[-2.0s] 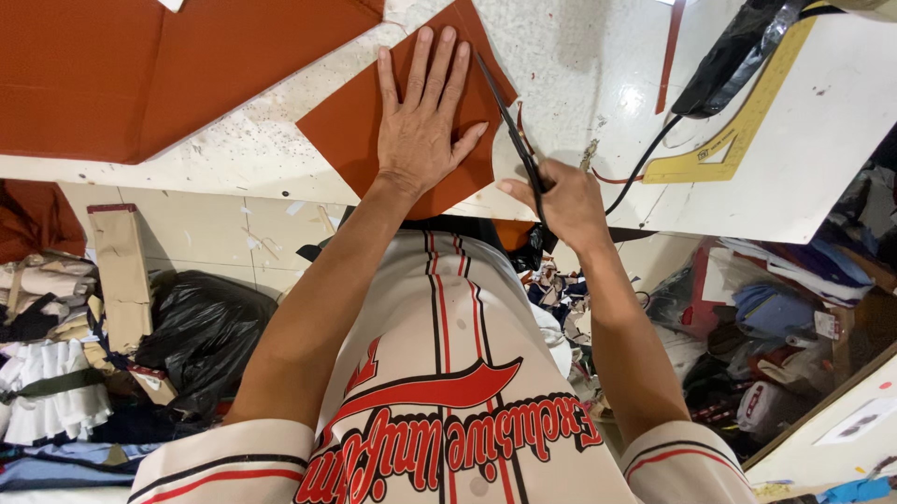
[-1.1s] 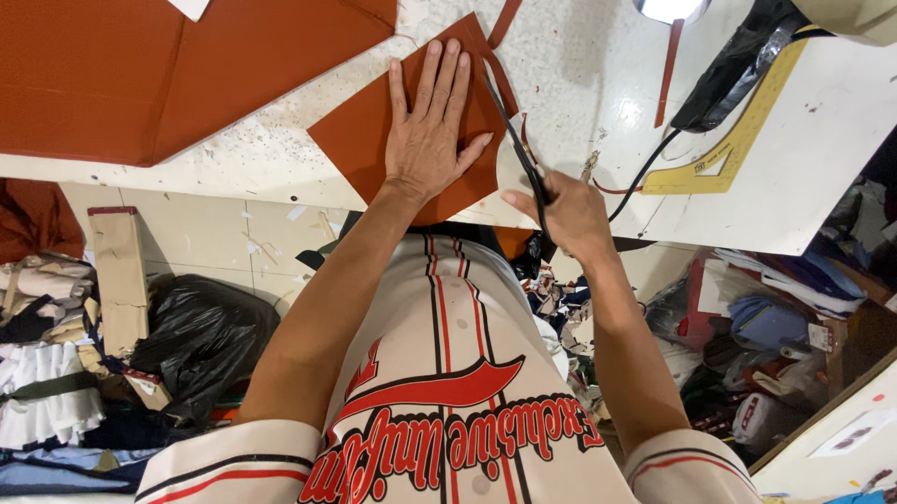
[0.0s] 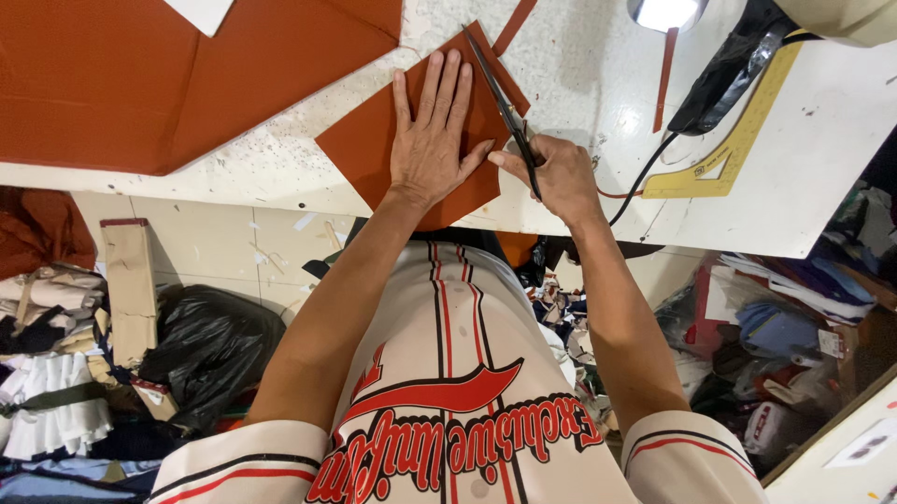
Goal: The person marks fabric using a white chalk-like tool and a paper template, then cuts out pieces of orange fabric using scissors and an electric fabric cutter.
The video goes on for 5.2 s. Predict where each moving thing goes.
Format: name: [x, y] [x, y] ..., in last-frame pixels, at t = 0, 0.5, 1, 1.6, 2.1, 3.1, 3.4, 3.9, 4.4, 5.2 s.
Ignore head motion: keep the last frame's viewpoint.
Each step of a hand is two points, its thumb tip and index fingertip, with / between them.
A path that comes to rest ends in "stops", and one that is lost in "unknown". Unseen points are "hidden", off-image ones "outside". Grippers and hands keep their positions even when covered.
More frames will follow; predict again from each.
black scissors: [513, 123] [514, 110] [568, 86] [574, 50] stops
small orange fabric panel: [418, 133] [422, 136] [435, 157] [455, 141] [463, 131] [463, 109] [483, 111] outside hidden hidden
white tailor's chalk: hidden [681, 155] [681, 155] [665, 146] [515, 155] [484, 100] [589, 143] [717, 59] hidden hidden
left hand: [493, 141]/[465, 64] [493, 143]/[466, 71] [424, 104]/[415, 95] [375, 122]/[369, 116] [442, 168]/[445, 97] [440, 142]/[449, 66] [432, 81]/[435, 12] outside unknown
right hand: [491, 162]/[531, 183] [499, 151]/[537, 171] [572, 155]/[600, 131] [643, 153]/[688, 136] [511, 156]/[522, 149] [481, 107]/[500, 104] [579, 149]/[591, 149] [730, 48]/[725, 64] outside/[778, 2] [802, 12]/[781, 29]

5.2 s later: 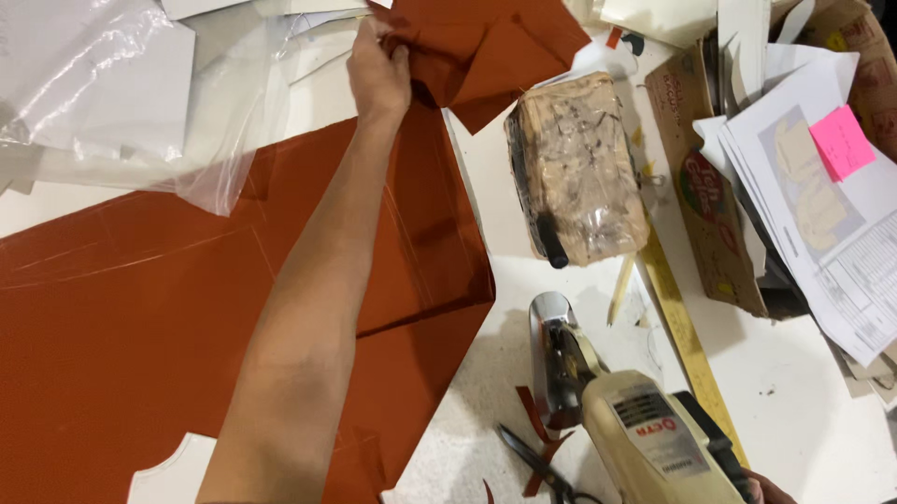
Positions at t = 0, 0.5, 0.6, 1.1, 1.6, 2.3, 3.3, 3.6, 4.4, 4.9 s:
black scissors: [544, 470] [544, 470] [544, 470] [544, 470] outside [707, 485] outside stops
small orange fabric panel: [484, 56] [520, 176] hidden hidden hidden hidden hidden hidden hidden hidden
white paper template: [171, 476] [171, 476] [171, 476] [171, 476] [171, 476] outside hidden hidden hidden hidden
electric fabric cutter: [638, 427] [638, 427] [638, 427] [638, 427] [638, 427] [638, 427] [638, 427] [638, 427] outside outside
large orange fabric sheet: [210, 322] [210, 322] [210, 322] outside hidden hidden hidden hidden outside outside
short orange fabric scrap: [561, 433] [561, 433] [561, 433] [561, 433] outside [701, 398] hidden hidden hidden hidden
left hand: [398, 48]/[392, 32] [381, 214]/[366, 193] [393, 309]/[374, 282] outside outside outside outside outside outside outside
right hand: [734, 437]/[727, 434] outside outside outside outside outside outside outside outside outside

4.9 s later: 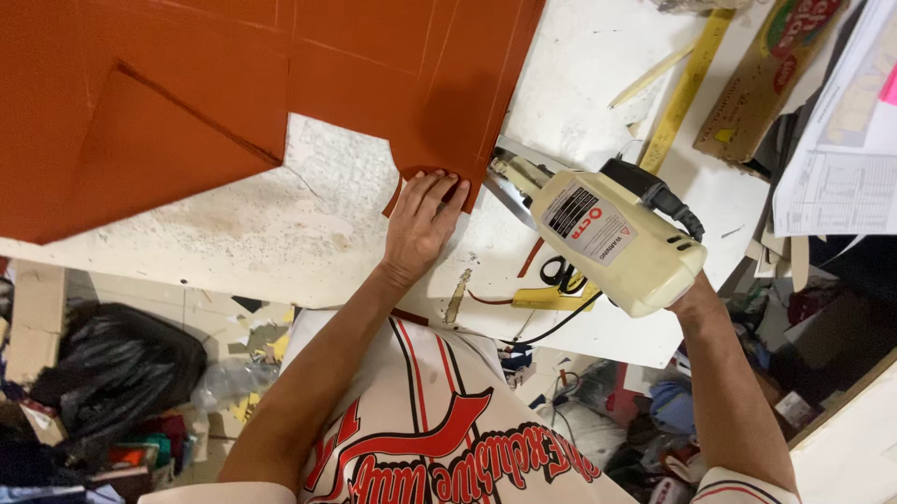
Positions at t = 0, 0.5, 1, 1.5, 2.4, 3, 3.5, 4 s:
electric fabric cutter: [610, 238] [601, 227] [574, 208] [541, 189] [576, 212] [574, 284] [602, 242] [632, 213]
large orange fabric sheet: [231, 84] [239, 108] [239, 108] [239, 108] [239, 108] [237, 67] outside outside
left hand: [450, 209]/[462, 185] [458, 221]/[464, 189] [464, 223]/[469, 189] [467, 221]/[471, 189] [471, 214]/[457, 182] [390, 131]/[380, 112] [498, 126]/[519, 78] [506, 128]/[528, 77]
right hand: [611, 266]/[612, 238] [605, 259]/[609, 226] [593, 247]/[598, 207] [570, 237]/[577, 191] [598, 242]/[606, 207] [522, 310]/[519, 293] [521, 286]/[521, 262] [525, 256]/[535, 253]

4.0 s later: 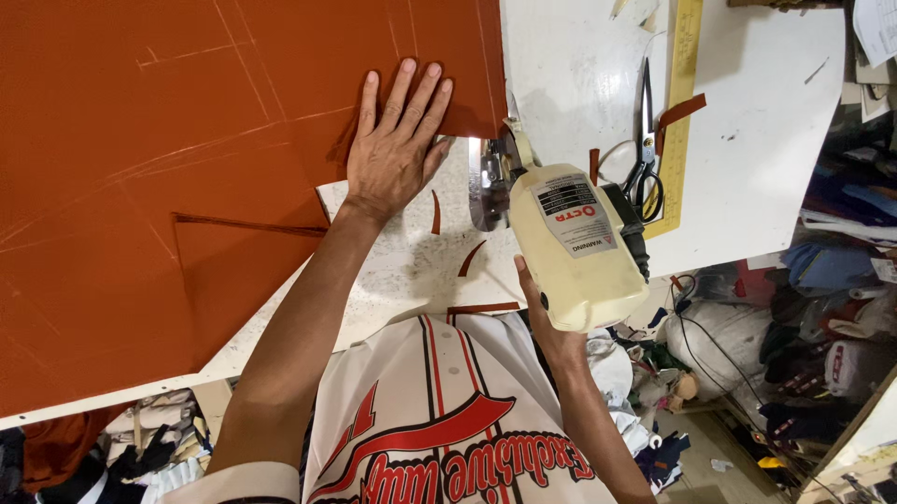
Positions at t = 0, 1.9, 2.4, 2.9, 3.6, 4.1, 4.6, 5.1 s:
electric fabric cutter: [572, 241] outside outside outside outside outside outside outside
long thin orange fabric offcut: hidden [501, 59] [501, 59] [501, 59] [501, 59] [501, 59] outside [502, 110]
left hand: [454, 143]/[450, 84] [429, 68]/outside unknown
right hand: [520, 272]/[534, 261] [474, 47]/[497, 60] outside/[463, 5] outside outside outside outside outside

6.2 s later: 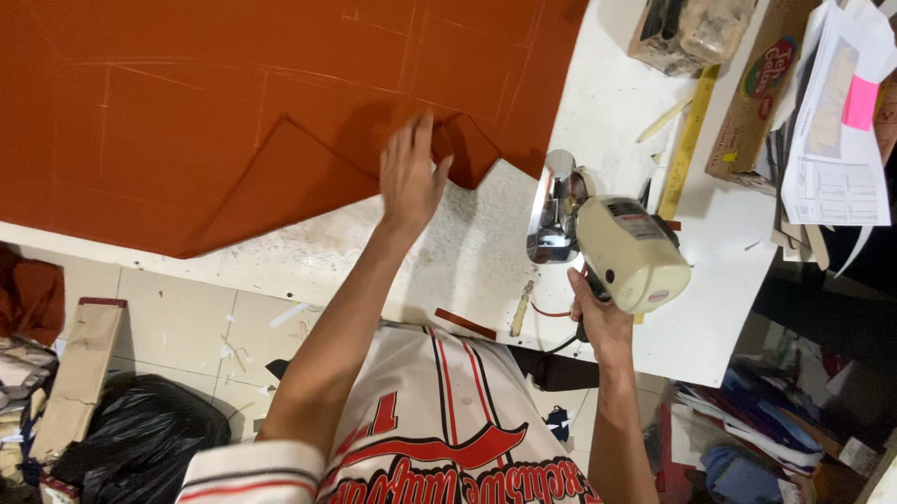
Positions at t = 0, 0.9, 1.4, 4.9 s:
electric fabric cutter: [619, 248] [547, 338] [537, 322] [650, 31]
large orange fabric sheet: [259, 98] [274, 121] [257, 80] [257, 80]
left hand: [448, 158]/[429, 114] [440, 193]/[433, 175] [472, 185]/[481, 145] outside
right hand: [572, 275]/[581, 276] [520, 363]/[521, 345] [504, 347]/[515, 328] [573, 62]/[579, 73]

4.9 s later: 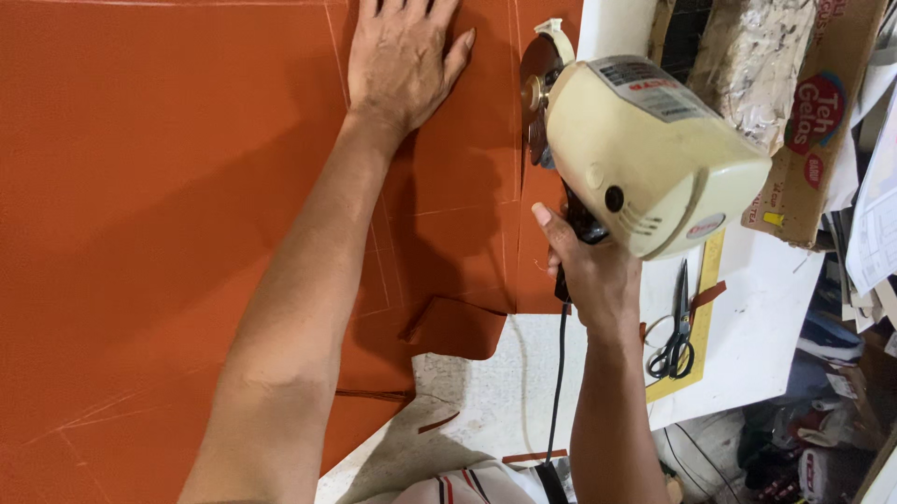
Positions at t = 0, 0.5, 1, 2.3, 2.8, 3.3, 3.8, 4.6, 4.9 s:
electric fabric cutter: [645, 154] [641, 29] outside [574, 389] outside outside outside [575, 495] [573, 473]
wide orange fabric strip: [544, 259] [544, 259] [544, 259] [544, 259] [518, 236] [472, 327] [376, 444] [343, 466] [342, 469]
left hand: [471, 28]/outside outside outside [419, 326]/[415, 298] [506, 345]/[520, 322] [430, 452]/[437, 441] outside/[295, 492] [441, 426]/[441, 407] [430, 426]/[429, 403]
right hand: [544, 211]/[556, 217] [527, 116]/[545, 114] [513, 22]/[551, 9] [541, 427]/[541, 405] outside outside outside outside outside/[568, 500]

